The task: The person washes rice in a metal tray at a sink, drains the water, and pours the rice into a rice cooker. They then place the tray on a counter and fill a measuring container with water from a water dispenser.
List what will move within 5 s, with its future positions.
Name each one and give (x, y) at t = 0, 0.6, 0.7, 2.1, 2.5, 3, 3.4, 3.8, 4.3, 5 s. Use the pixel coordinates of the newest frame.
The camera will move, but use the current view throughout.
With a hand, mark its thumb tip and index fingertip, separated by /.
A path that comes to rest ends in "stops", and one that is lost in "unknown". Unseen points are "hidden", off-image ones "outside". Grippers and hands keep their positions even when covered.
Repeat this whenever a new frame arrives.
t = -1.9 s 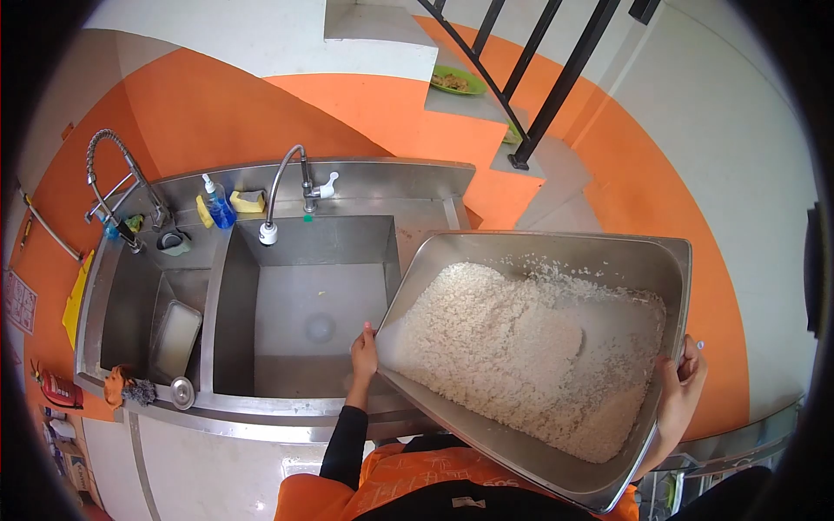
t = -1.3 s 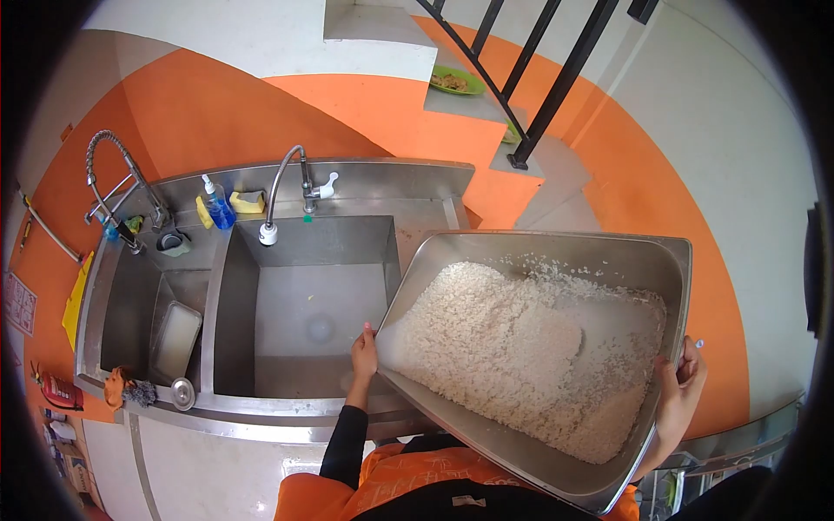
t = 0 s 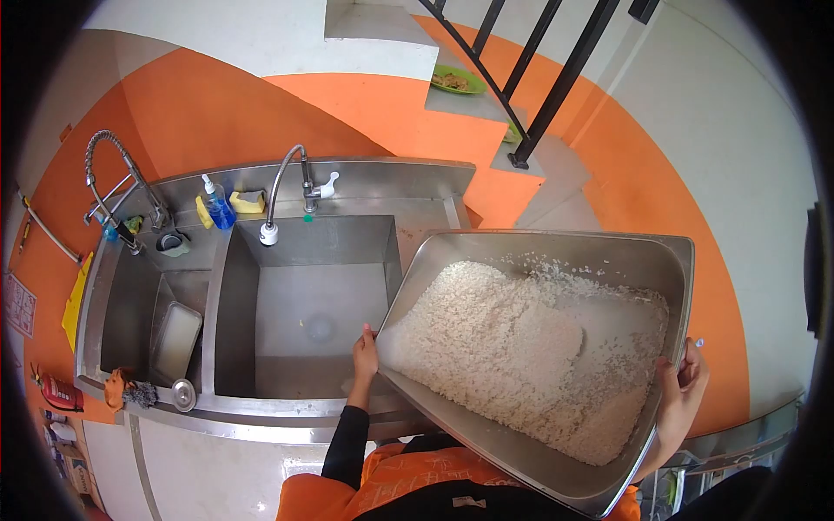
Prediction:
right hand: (662, 361)/(667, 356) (664, 357)/(669, 350) (663, 357)/(668, 353) (665, 347)/(674, 360) (662, 348)/(673, 359) (662, 346)/(674, 360) (663, 343)/(674, 360) (664, 338)/(674, 353) stops

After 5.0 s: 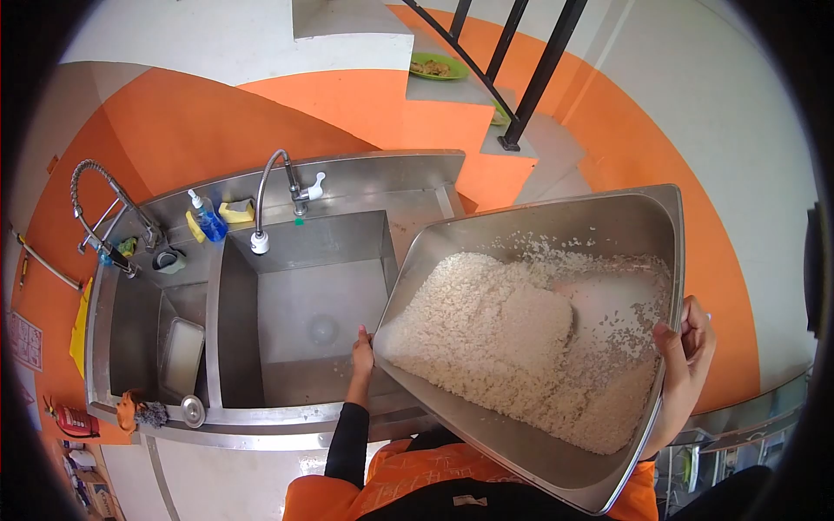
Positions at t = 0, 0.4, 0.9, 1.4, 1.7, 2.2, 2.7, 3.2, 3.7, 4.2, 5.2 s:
right hand: (663, 321)/(678, 338) (664, 317)/(676, 333) (663, 319)/(677, 334) (660, 323)/(672, 334) (659, 322)/(674, 335) (658, 324)/(672, 334) (657, 321)/(669, 332) (657, 317)/(670, 329) (656, 319)/(667, 326) stops

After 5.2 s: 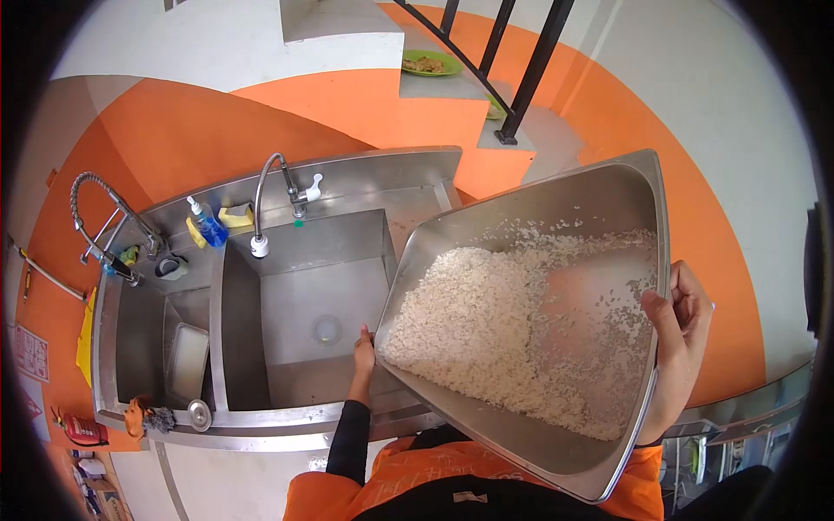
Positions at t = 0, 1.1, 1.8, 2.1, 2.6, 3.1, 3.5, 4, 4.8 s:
metal tray of rice: (534, 322) (533, 321) (532, 322) (531, 320) (537, 312) (536, 302) (533, 306) (504, 290) (515, 287)
left hand: (362, 324)/(378, 337) (363, 326)/(381, 337) (363, 326)/(382, 337) (363, 326)/(378, 337) (353, 314)/(372, 327) (346, 312)/(358, 330) (367, 369)/(360, 371) (423, 418)/(411, 415) (396, 420)/(382, 438)
right hand: (651, 292)/(662, 303) (650, 289)/(665, 306) (648, 293)/(663, 308) (649, 294)/(663, 306) (667, 299)/(681, 309) (650, 306)/(658, 306) (623, 285)/(626, 282) (562, 229)/(563, 227) (576, 325)/(573, 327)

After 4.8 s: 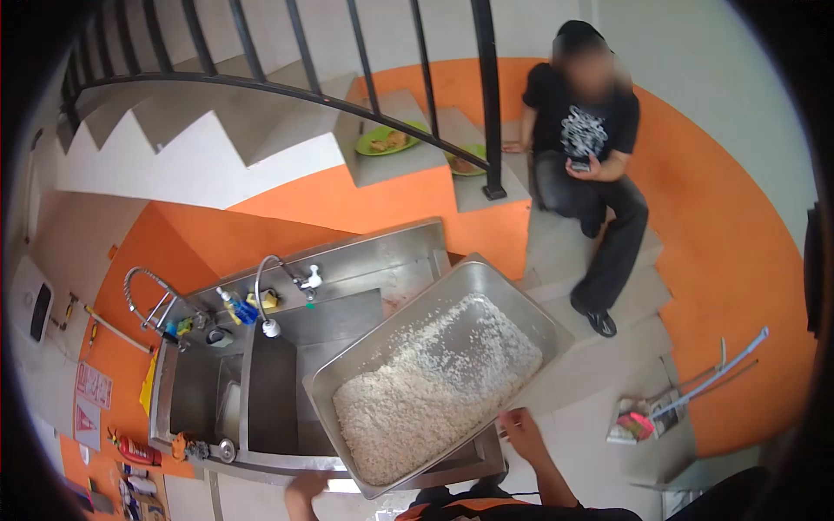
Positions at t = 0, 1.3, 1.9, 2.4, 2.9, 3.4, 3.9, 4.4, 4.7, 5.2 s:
metal tray of rice: (437, 378) (381, 390) (342, 304) (187, 351) (111, 432) (94, 488) hidden hidden hidden hidden
left hand: (331, 471)/(326, 482) (419, 307)/(428, 301) (435, 321)/(459, 331) (192, 406)/(201, 425) (119, 475)/(126, 486) unknown
right hand: (503, 417)/(510, 415) (311, 444)/(314, 449) (270, 285)/(274, 295) (172, 305)/(180, 306) (101, 391)/(105, 389) (82, 454)/(84, 453) unknown

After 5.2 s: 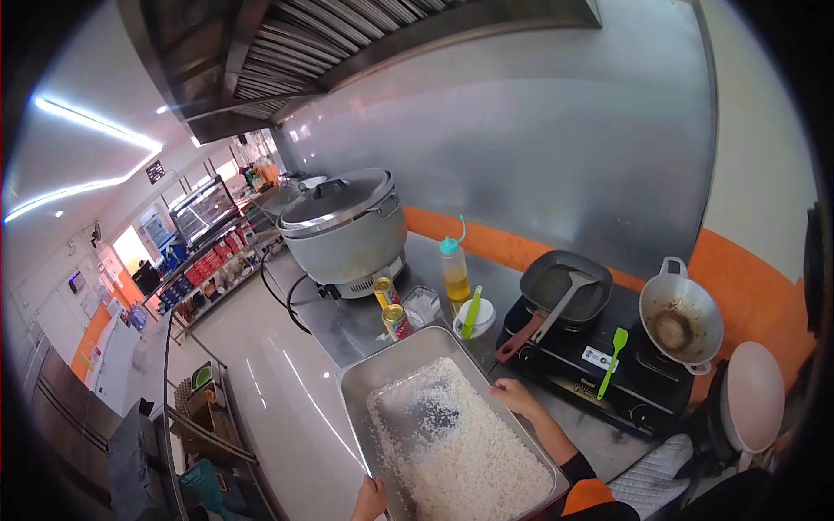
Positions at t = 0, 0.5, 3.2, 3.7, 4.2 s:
metal tray of rice: (446, 430) (466, 423) hidden hidden hidden
round steel rice cooker lid: (335, 199) (335, 199) hidden (225, 216) (165, 322)
left hand: (381, 479)/(377, 484) (408, 471)/(404, 472) unknown
right hand: (486, 390)/(494, 396) (551, 412)/(558, 392) unknown

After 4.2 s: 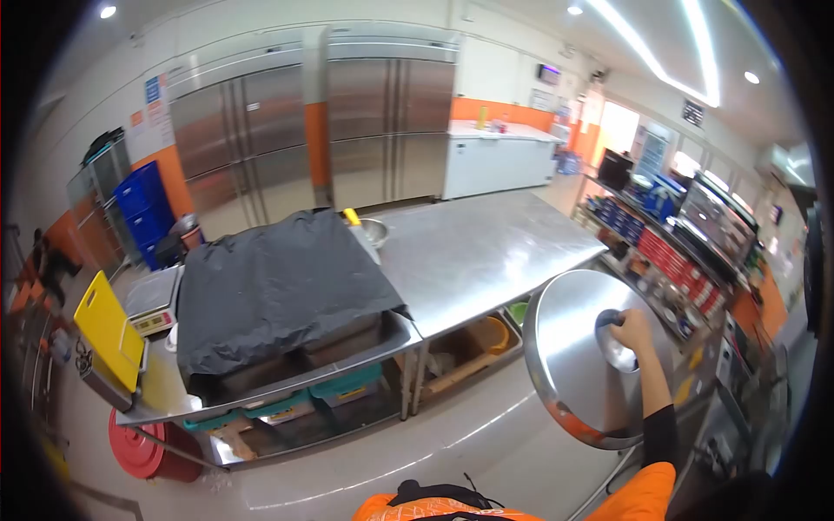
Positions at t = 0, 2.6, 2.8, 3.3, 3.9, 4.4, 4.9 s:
round steel rice cooker lid: (601, 356) hidden hidden hidden outside stops
right hand: (614, 325)/(623, 324) (115, 491)/(113, 485) unknown

